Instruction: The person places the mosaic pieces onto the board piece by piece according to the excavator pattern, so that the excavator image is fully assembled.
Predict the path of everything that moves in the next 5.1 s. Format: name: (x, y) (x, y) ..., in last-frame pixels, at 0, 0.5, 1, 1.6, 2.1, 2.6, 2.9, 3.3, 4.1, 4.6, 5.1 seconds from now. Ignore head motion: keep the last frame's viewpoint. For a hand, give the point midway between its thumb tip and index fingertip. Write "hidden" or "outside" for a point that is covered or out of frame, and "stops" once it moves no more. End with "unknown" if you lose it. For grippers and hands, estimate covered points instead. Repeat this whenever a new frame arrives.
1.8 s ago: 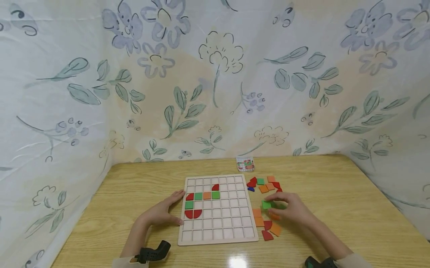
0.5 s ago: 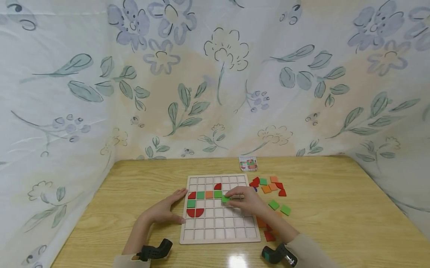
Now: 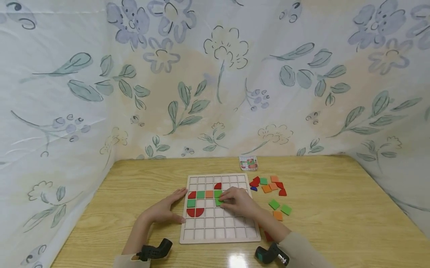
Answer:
red quarter-circle tile: (280, 185) (280, 185) (280, 185) (280, 185) (280, 185) (280, 184) (279, 183) (279, 184) (275, 184) (245, 197) (228, 203)
right hand: (220, 205) (218, 206) (226, 200) (252, 188) (272, 184) (279, 184) (280, 183) (282, 184) (277, 187) (247, 200) (229, 207)

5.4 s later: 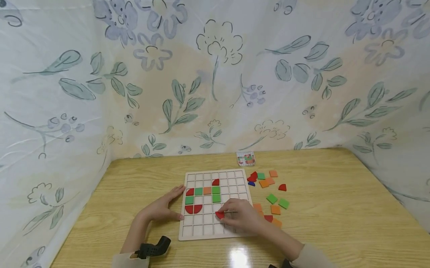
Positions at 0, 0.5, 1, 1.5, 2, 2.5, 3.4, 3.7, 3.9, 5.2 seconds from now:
red quarter-circle tile: (282, 188) (282, 188) (282, 188) (282, 188) (282, 188) (282, 188) (281, 188) (275, 187) (265, 188) (217, 209)
right hand: (221, 218) (219, 221) (219, 221) (234, 202) (256, 190) (276, 187) (282, 189) (277, 188) (266, 191) (218, 211)

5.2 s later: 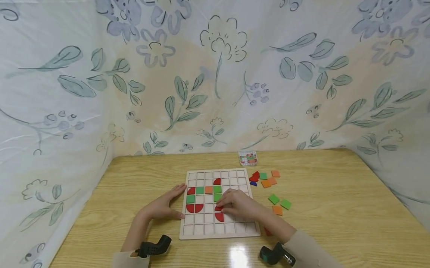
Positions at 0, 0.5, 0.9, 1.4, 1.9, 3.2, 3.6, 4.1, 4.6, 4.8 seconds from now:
right hand: (220, 211) (221, 214) (224, 210) (249, 197) (266, 191) (256, 177) (257, 175) (257, 173) (255, 174) (251, 177)

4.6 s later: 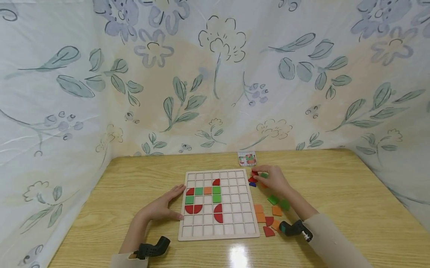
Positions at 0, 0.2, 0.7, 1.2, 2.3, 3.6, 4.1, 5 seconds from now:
red quarter-circle tile: (255, 173) (251, 176) (235, 181) stops
orange square tile: (275, 174) (275, 174) (275, 174) (275, 174) (275, 174) (275, 175) (275, 174) (230, 180)
right hand: (254, 174) (250, 178) (234, 182) (232, 183) (242, 177) (276, 176) (276, 173) (230, 181)

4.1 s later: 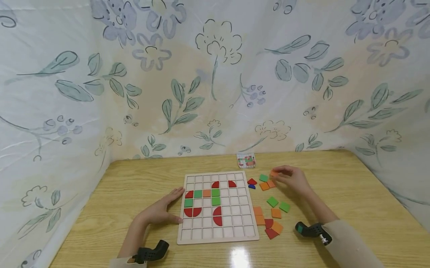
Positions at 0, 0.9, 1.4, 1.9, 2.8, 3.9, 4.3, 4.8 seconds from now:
orange square tile: (273, 175) (228, 182) (223, 184) stops
right hand: (274, 174) (229, 182) (224, 184) (223, 185) (235, 180) (268, 218) (269, 223) (270, 222)

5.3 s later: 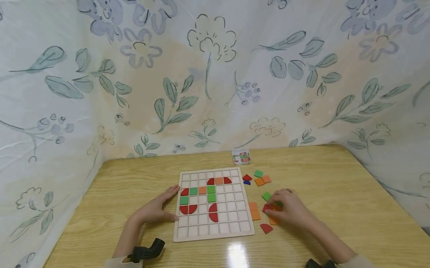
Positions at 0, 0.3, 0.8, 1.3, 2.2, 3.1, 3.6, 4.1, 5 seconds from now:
red quarter-circle tile: (267, 208) (264, 205) (264, 208) (262, 209) (238, 194) (219, 189) stops
right hand: (268, 212) (269, 207) (265, 208) (263, 210) (239, 196) (219, 190) (220, 192) (234, 187) (264, 198)

